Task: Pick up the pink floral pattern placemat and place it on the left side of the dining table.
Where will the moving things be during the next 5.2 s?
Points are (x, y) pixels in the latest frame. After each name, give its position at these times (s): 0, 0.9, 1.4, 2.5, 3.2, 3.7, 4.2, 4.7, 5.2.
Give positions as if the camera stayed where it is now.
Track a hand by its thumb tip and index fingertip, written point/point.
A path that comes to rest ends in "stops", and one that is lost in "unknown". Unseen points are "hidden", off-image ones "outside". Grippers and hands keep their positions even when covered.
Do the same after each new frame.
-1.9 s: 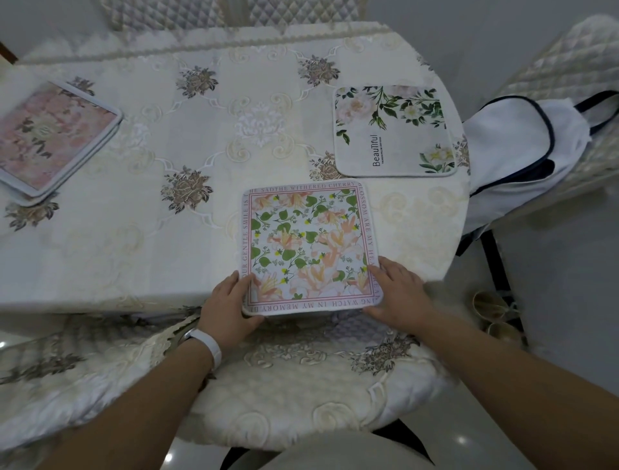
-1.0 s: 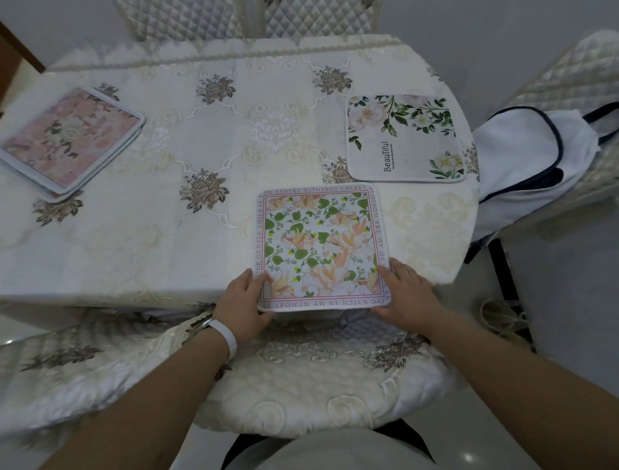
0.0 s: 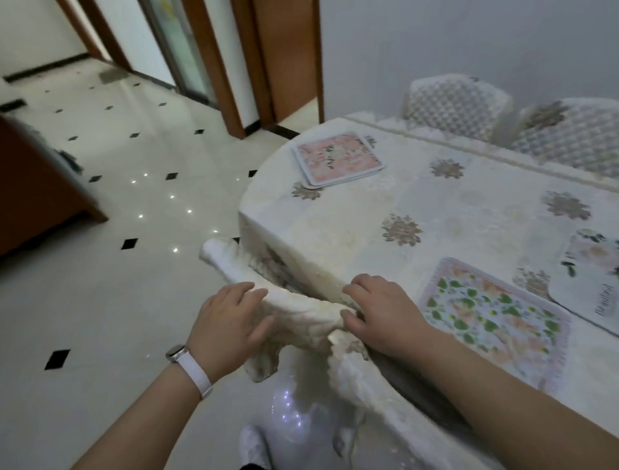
left hand: (269, 319)/(262, 300) (55, 254)/(64, 246) (85, 197)/(89, 196) (174, 105)/(182, 105) (249, 94)/(260, 93) (298, 91)/(308, 92) (327, 107)/(339, 116) (352, 125)/(361, 131) (358, 134)/(364, 139)
right hand: (347, 313)/(350, 303) (111, 245)/(131, 235) (118, 180)/(134, 180) (195, 106)/(207, 104) (267, 109)/(281, 110) (306, 110)/(319, 113) (311, 132)/(323, 139) (309, 142)/(311, 154) (306, 146)/(302, 159)

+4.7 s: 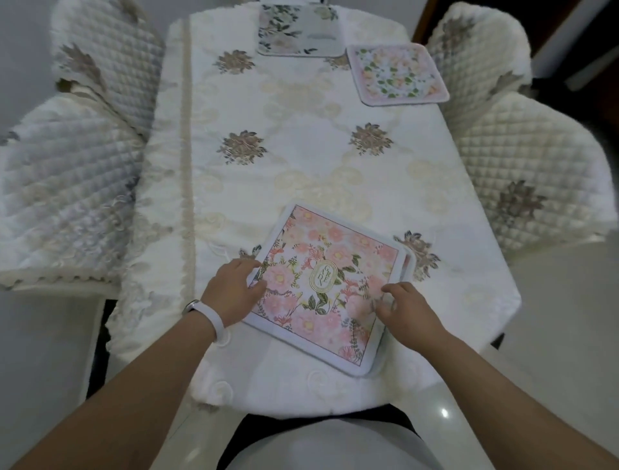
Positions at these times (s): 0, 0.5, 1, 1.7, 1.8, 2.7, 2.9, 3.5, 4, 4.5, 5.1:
pink floral placemat: (323, 282) (322, 283) (322, 281) (252, 272) (234, 281) outside outside outside outside (18, 89) (126, 60)
left hand: (263, 282)/(257, 265) (269, 265)/(267, 253) (267, 267)/(268, 257) (177, 306)/(172, 295) (158, 322)/(151, 312) outside outside outside outside outside (48, 20)/(49, 7)
right hand: (376, 302)/(381, 287) (383, 303)/(396, 296) (377, 313)/(379, 303) (322, 269)/(323, 252) (305, 272)/(305, 254) outside outside outside outside (26, 82)/(31, 61) (119, 55)/(128, 44)

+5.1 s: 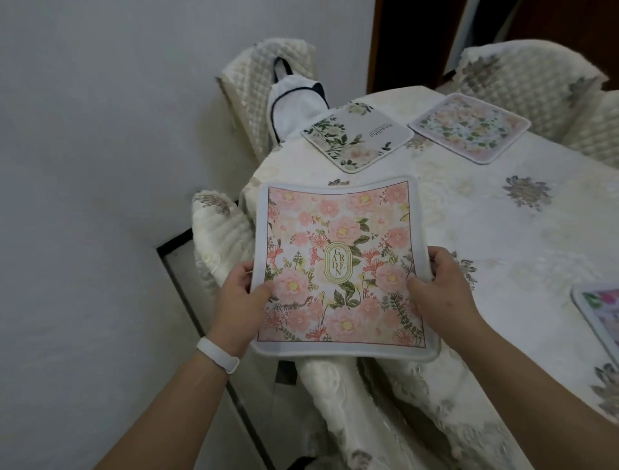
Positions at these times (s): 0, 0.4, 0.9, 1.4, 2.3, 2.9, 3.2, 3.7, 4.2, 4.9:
pink floral placemat: (339, 266) (352, 247) (362, 253) (346, 231) (339, 234) stops
left hand: (271, 281)/(268, 266) (275, 245)/(275, 232) (290, 252)/(289, 238) (281, 207)/(283, 197) (291, 193)/(296, 187) (292, 197)/(301, 192) (283, 206)/(292, 195) (270, 232)/(294, 203) (272, 233)/(295, 204) (276, 223)/(296, 203)
right hand: (409, 274)/(413, 256) (413, 259)/(419, 239) (434, 274)/(442, 256) (387, 242)/(396, 229) (354, 241)/(366, 234) (360, 256)/(376, 252) (355, 266)/(371, 262) (312, 278)/(354, 258) (318, 278)/(356, 260) (331, 267)/(358, 259)

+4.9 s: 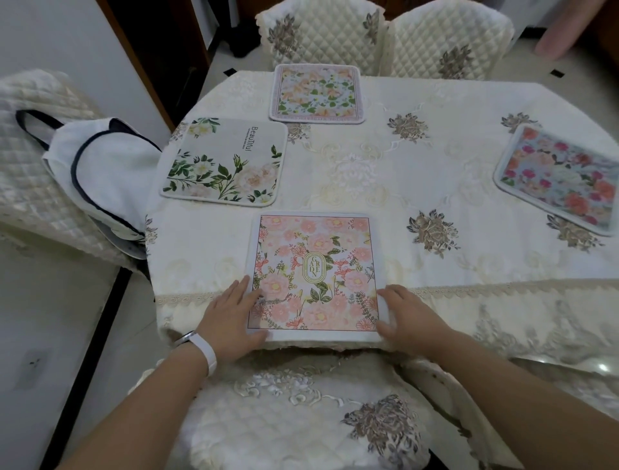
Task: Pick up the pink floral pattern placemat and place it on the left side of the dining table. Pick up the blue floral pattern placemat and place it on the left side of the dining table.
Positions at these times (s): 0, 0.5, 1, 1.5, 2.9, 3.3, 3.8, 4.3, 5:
left hand: (269, 330)/(261, 285) (346, 294)/(343, 276) (510, 291)/(489, 273) outside/(585, 258) outside outside outside (610, 188)/(588, 191) (592, 204)/(565, 211)
right hand: (374, 320)/(379, 287) (455, 280)/(452, 259) (606, 288)/(584, 257) outside outside outside outside outside (616, 147)/(595, 144)

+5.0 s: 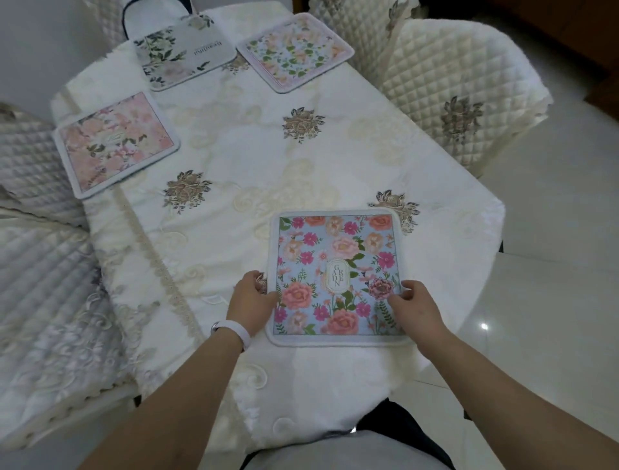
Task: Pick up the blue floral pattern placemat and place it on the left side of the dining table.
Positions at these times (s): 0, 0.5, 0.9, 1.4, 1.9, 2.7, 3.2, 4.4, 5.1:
blue floral placemat: (336, 275) (338, 275) (337, 275) (341, 276) (403, 280) outside outside outside outside
left hand: (276, 292)/(262, 276) (282, 292)/(271, 283) (280, 298)/(277, 288) (283, 294)/(277, 284) (339, 284)/(336, 275) outside outside (597, 43)/(593, 35) outside
right hand: (390, 296)/(401, 283) (390, 295)/(402, 291) (397, 296)/(396, 294) (406, 313)/(400, 303) (481, 335)/(475, 319) outside outside outside outside

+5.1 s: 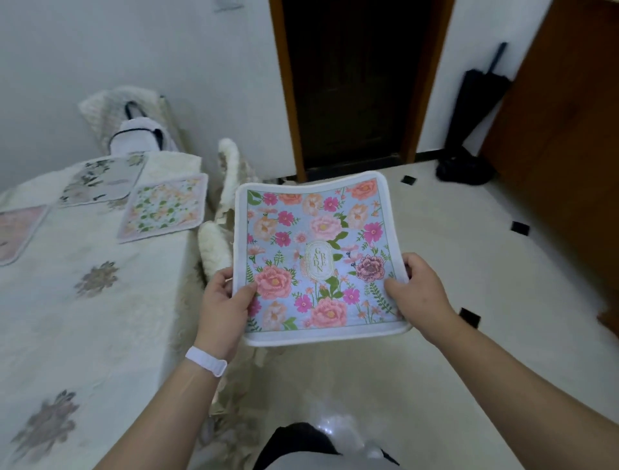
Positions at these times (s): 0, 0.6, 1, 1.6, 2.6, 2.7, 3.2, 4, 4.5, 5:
blue floral placemat: (317, 260) (231, 227) (164, 223) (94, 299) (128, 329) (129, 330) (130, 330) (127, 333) (126, 331) (118, 307)
left hand: (253, 283)/(247, 275) (187, 265)/(179, 262) (125, 268)/(117, 266) (67, 357)/(54, 356) (133, 384)/(115, 391) (139, 381)/(119, 393) (181, 359)/(140, 386) (177, 365)/(143, 389) (176, 363)/(142, 387) (130, 336)/(118, 355)
right hand: (388, 279)/(388, 269) (286, 220)/(282, 212) (215, 208)/(209, 200) (145, 260)/(140, 256) (160, 284)/(151, 278) (166, 283)/(157, 277) (191, 292)/(157, 286) (188, 290)/(153, 289) (189, 288)/(156, 289) (143, 267)/(133, 272)

